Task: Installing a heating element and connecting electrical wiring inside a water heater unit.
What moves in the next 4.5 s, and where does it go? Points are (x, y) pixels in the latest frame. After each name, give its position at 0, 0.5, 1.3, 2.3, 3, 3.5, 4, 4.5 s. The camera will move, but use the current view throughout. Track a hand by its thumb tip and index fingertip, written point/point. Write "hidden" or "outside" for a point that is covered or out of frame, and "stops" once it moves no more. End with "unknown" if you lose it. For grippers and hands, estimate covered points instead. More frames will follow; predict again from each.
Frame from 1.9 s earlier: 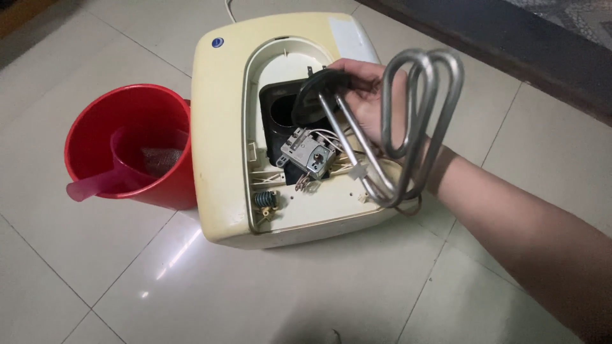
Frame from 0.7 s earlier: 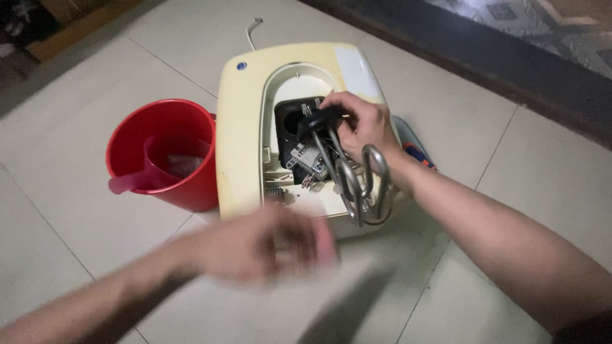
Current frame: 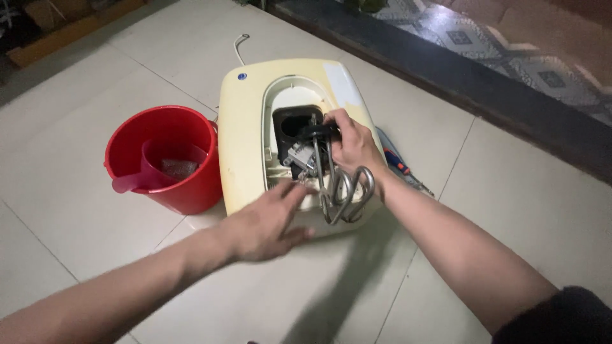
coiled steel heating element with black flange: (335, 172) (330, 181) (329, 179) (332, 178) (331, 179) (331, 176) (329, 170) (317, 170)
left hand: (314, 235)/(312, 195) (314, 230)/(313, 223) (315, 212)/(314, 214) (324, 217)/(326, 222) (332, 241)/(338, 214) (329, 221)/(333, 219) (339, 225)/(342, 215) (286, 223)/(295, 193)
right hand: (338, 135)/(328, 124) (335, 139)/(328, 127) (337, 137)/(332, 128) (337, 138)/(332, 129) (336, 137)/(332, 129) (335, 136)/(332, 127) (334, 136)/(329, 124) (319, 131)/(304, 121)

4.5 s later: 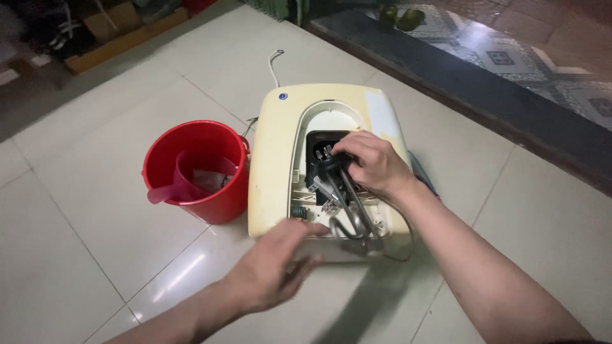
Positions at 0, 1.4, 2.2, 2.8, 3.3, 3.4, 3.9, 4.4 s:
coiled steel heating element with black flange: (345, 201) (337, 193) (336, 173) (318, 194) (319, 172) (319, 170) (335, 166) (312, 212)
left hand: (311, 257)/(323, 228) (301, 130)/(314, 118) (288, 114)/(293, 104) (303, 134)/(315, 126) (301, 125)/(299, 111) (298, 126)/(296, 112) (297, 118)/(293, 109) (318, 147)/(324, 139)
right hand: (350, 161)/(336, 151) (328, 142)/(322, 120) (337, 127)/(347, 119) (336, 159)/(329, 136) (331, 129)/(333, 117) (330, 128)/(333, 116) (326, 128)/(334, 115) (334, 157)/(317, 133)

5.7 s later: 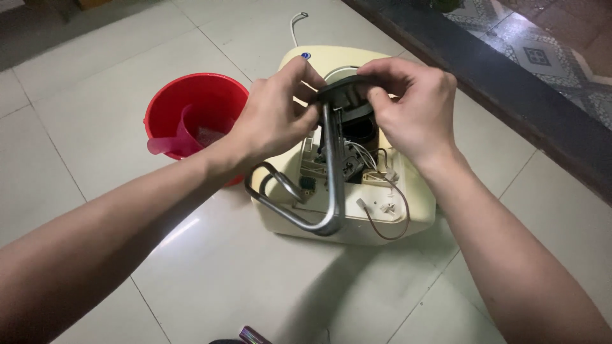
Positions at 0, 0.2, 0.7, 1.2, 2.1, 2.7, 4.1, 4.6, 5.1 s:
coiled steel heating element with black flange: (325, 158) (325, 147) (395, 68) (380, 104) (331, 104) (331, 103) (369, 112) (371, 112) (365, 121)
left hand: (315, 110)/(317, 90) (321, 92)/(321, 76) (369, 50)/(370, 0) (362, 111)/(384, 22) (304, 114)/(292, 68) (302, 109)/(297, 61) (345, 119)/(346, 100) (349, 129)/(356, 100) (351, 133)/(358, 110)
right hand: (381, 90)/(363, 70) (387, 86)/(370, 59) (446, 20)/(428, 11) (381, 67)/(375, 65) (375, 125)/(372, 106) (373, 69)/(364, 84) (377, 117)/(379, 95) (386, 115)/(384, 94) (376, 123)/(397, 100)

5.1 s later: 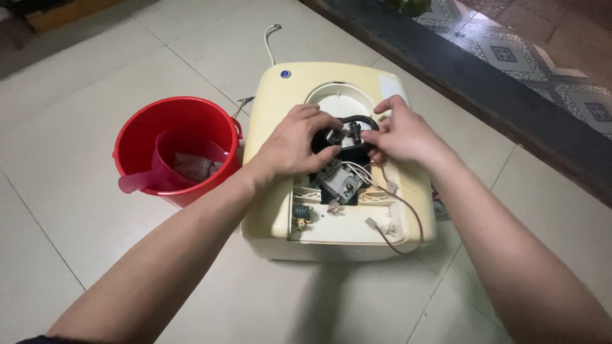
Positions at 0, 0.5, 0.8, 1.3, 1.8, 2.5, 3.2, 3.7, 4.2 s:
coiled steel heating element with black flange: (346, 137) (345, 144) (345, 148) (353, 153) stops
grey thermostat with wires: (338, 181) (338, 181) (337, 192) (341, 178) (342, 184) (348, 193) (341, 197) (341, 188) (347, 189)
left hand: (333, 151)/(338, 127) (329, 152)/(338, 123) (334, 154)/(333, 124) (333, 209)/(323, 125) (337, 220)/(337, 139) (339, 218)/(343, 163) (324, 216)/(343, 166) (329, 209)/(339, 155) (335, 233)/(346, 152)
right hand: (358, 138)/(376, 113) (367, 198)/(380, 184) (381, 186)/(381, 188) (389, 162)/(392, 162) (393, 153)/(390, 155) (395, 179)/(391, 175) (410, 238)/(385, 207) (359, 226)/(362, 166) (376, 166)/(364, 153)

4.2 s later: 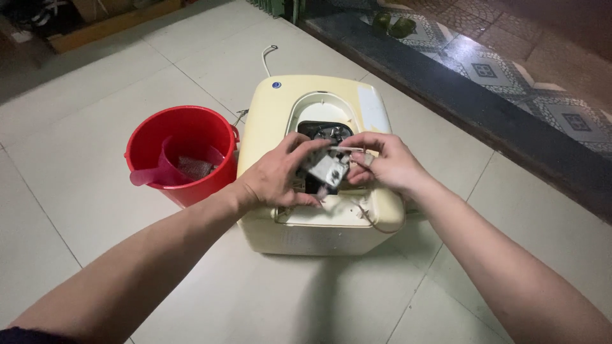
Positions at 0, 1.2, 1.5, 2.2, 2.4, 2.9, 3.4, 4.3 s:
left hand: (320, 209)/(327, 139) (312, 181)/(302, 161) (318, 179)/(302, 158) (313, 159)/(305, 154) (312, 166)/(308, 159) (305, 144)/(299, 153) (308, 157)/(302, 157) (306, 160)/(304, 146)
right hand: (355, 152)/(346, 143) (337, 175)/(346, 132) (312, 171)/(336, 146) (333, 181)/(322, 135) (341, 184)/(323, 145) (341, 197)/(321, 163) (344, 199)/(324, 155) (344, 194)/(336, 177)

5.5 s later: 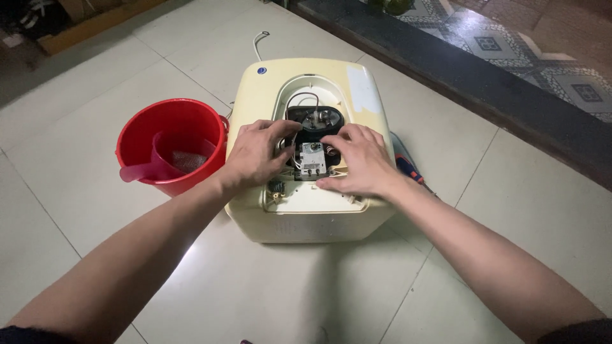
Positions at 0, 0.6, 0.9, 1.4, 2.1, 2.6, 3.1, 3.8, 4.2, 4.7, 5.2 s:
left hand: (291, 152)/(299, 128) (293, 150)/(298, 125) (295, 148)/(297, 126) (298, 150)/(296, 123) (298, 151)/(297, 123) (299, 151)/(298, 121) (300, 151)/(297, 119) (298, 150)/(297, 121) (297, 150)/(297, 121) (298, 151)/(298, 122) (298, 146)/(293, 116)
right hand: (319, 186)/(324, 142) (318, 183)/(322, 144) (317, 181)/(322, 144) (314, 183)/(323, 141) (314, 175)/(325, 140) (322, 130)/(317, 110) (321, 139)/(320, 109) (317, 132)/(319, 114) (327, 122)/(326, 118) (325, 125)/(323, 116) (319, 126)/(326, 122)

